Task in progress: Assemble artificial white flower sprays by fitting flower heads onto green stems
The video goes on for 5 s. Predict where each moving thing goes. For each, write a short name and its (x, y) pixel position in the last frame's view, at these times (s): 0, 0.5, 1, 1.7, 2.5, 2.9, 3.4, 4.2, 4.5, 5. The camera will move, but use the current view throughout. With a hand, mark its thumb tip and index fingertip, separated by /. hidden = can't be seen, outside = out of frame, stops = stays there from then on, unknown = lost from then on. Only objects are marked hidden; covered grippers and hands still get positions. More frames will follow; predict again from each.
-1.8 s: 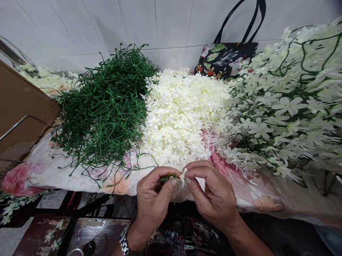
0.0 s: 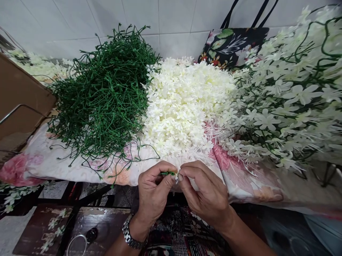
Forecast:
green plastic stem: (167, 174) (171, 176) (180, 181) (184, 176) hidden hidden hidden hidden (162, 181) (171, 177)
white flower head: (177, 177) (192, 178) (189, 183) (190, 176) (188, 175) (186, 175) (187, 175) (187, 179) (164, 159) (156, 169)
left hand: (176, 176)/(177, 177) (176, 174)/(184, 175) (177, 179)/(189, 181) (176, 177)/(187, 182) (177, 175)/(182, 191) (178, 176)/(182, 191) (179, 175)/(182, 189) (178, 178)/(185, 193) (170, 165)/(163, 164) (164, 170)/(163, 168)
right hand: (183, 175)/(177, 178) (195, 174)/(194, 179) (194, 180)/(192, 186) (196, 174)/(192, 181) (193, 175)/(189, 180) (192, 174)/(189, 180) (193, 175)/(190, 180) (195, 177)/(189, 180) (190, 178)/(184, 169) (182, 174)/(175, 179)

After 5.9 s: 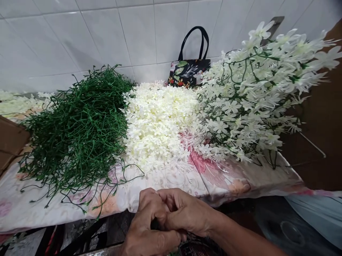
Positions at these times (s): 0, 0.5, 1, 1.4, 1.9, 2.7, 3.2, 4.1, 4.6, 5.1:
green plastic stem: (159, 241) (148, 245) (115, 187) (140, 192) (134, 186) (137, 183) (132, 186) (157, 184) (147, 179) (165, 197)
white flower head: (146, 244) outside (106, 179) (138, 182) hidden hidden hidden (154, 176) (154, 197) (154, 226)
white flower head: hidden hidden hidden (156, 189) (154, 188) (159, 182) (155, 182) (170, 180) (165, 177) (170, 180)
thin white stamen: hidden hidden hidden hidden hidden hidden hidden (172, 169) (171, 179) (174, 180)
left hand: (178, 239)/(187, 243) (155, 249)/(159, 248) (133, 184)/(133, 183) (156, 186)/(157, 184) (153, 185)/(151, 190) (155, 180)/(151, 185) (149, 182)/(149, 188) (164, 179)/(168, 183) (161, 177)/(164, 182) (162, 186)/(170, 185)
right hand: (162, 232)/(159, 219) (158, 221)/(158, 215) (156, 160)/(155, 168) (156, 184)/(158, 190) (181, 165)/(180, 170) (181, 162)/(179, 169) (175, 166)/(174, 173) (178, 169)/(178, 176) (180, 182)/(178, 189) (177, 181)/(176, 189)

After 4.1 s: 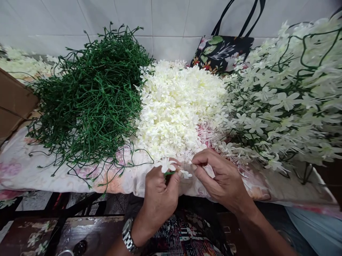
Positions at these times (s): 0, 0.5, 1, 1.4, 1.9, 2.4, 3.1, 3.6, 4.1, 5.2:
green plastic stem: (169, 174) (159, 168) (178, 190) (173, 193) (164, 183) (174, 181) (182, 209) (177, 211) (185, 208) (184, 200)
white flower head: (166, 165) (165, 188) (164, 219) (156, 217) (144, 190) (153, 201) (211, 213) (208, 206) (207, 202) (202, 193)
white flower head: (185, 174) (180, 170) (185, 173) (186, 176) (186, 177) (194, 191) (191, 193) (190, 195) (188, 193) (184, 187)
thin white stamen: (189, 162) (187, 173) (189, 174) (189, 176) (190, 176) (200, 186) (196, 190) hidden hidden hidden
left hand: (178, 171)/(182, 176) (175, 168)/(178, 175) (175, 178)/(185, 179) (178, 180)/(186, 183) (179, 175)/(182, 180) (171, 180)/(186, 175) (174, 189)/(186, 185) (172, 193)/(188, 190) (169, 193)/(187, 194) (171, 189)/(184, 198)
right hand: (196, 164)/(196, 171) (196, 178)/(194, 185) (192, 176)/(189, 183) (193, 175)/(189, 179) (193, 175)/(190, 178) (198, 183)/(198, 190) (196, 188)/(196, 196) (199, 195)/(194, 198) (191, 190)/(190, 196) (186, 183)/(186, 188)

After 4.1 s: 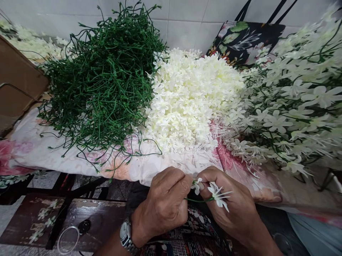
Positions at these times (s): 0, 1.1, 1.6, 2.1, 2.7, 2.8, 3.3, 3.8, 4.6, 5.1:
green plastic stem: (193, 200) (192, 192) (171, 187) (180, 193) (185, 203) (184, 202) (180, 188) (171, 170) (177, 178) (257, 169)
white flower head: (218, 196) (211, 187) (194, 179) (187, 184) (195, 185) (195, 183) (195, 170) hidden hidden (290, 183)
white flower head: (198, 186) (193, 179) (186, 181) (187, 177) (187, 184) (187, 181) (187, 172) (189, 179) (192, 184) hidden
left hand: (178, 184)/(196, 186) (179, 181)/(192, 190) (174, 176)/(187, 184) (170, 186)/(178, 200) (173, 184)/(189, 184) (174, 183)/(189, 183) (178, 173)/(187, 183) (191, 178)/(182, 185) (189, 183)/(187, 193) (188, 179)/(194, 174)
right hand: (201, 183)/(199, 189) (195, 176)/(195, 181) (197, 182)/(196, 181) (193, 181)/(196, 180) (195, 180)/(192, 187) (195, 179)/(190, 185) (195, 171)/(194, 178) (206, 179)/(197, 178) (200, 180)/(194, 187) (288, 178)/(270, 169)

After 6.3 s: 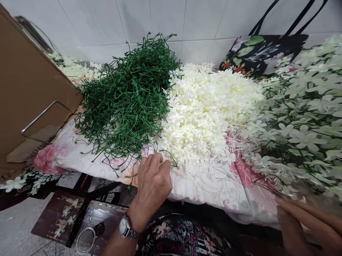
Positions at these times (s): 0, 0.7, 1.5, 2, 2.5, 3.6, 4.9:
green plastic stem: (167, 151) (189, 193) (177, 177) (174, 168) (162, 197) (169, 207) (175, 195)
white flower head: hidden hidden (174, 168) (176, 164) (181, 173) (185, 188) (199, 195)
thin white stamen: hidden hidden hidden (194, 172) (186, 176) (188, 185) (203, 192)
left hand: (159, 166)/(167, 173) (177, 193)/(180, 180) (169, 170)/(180, 164) (172, 160)/(180, 165) (182, 170)/(175, 169) (185, 188)/(189, 188) (180, 181)/(190, 182)
right hand: (273, 209)/(270, 209) (204, 200)/(197, 204) (199, 173)/(195, 180) (203, 174)/(197, 177) (193, 175)/(189, 183) (192, 188)/(188, 194) (203, 192)/(201, 198)

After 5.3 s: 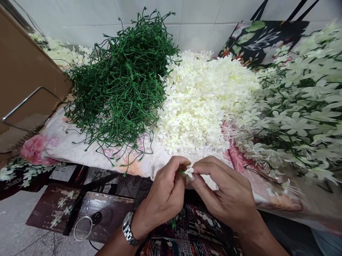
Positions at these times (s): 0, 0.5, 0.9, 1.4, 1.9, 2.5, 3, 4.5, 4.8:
green plastic stem: (179, 176) (176, 177) (173, 173) (171, 174) (172, 175) (170, 175) (176, 180) (146, 160) (163, 157)
white flower head: (189, 173) (189, 168) (185, 167) (184, 168) (186, 172) (183, 168) hidden hidden hidden
left hand: (180, 177)/(192, 170) (183, 169)/(186, 174) (179, 169)/(182, 179) (180, 169)/(182, 177) (183, 171)/(184, 180) (180, 171)/(180, 181) (169, 163)/(168, 163) (141, 164)/(155, 156) (151, 166)/(164, 160)
right hand: (196, 172)/(191, 178) (195, 168)/(192, 175) (190, 167)/(187, 174) (189, 171)/(186, 171) (195, 174)/(187, 176) (191, 168)/(185, 174) (186, 191)/(176, 189) (217, 162)/(215, 162) (213, 163)/(211, 163)

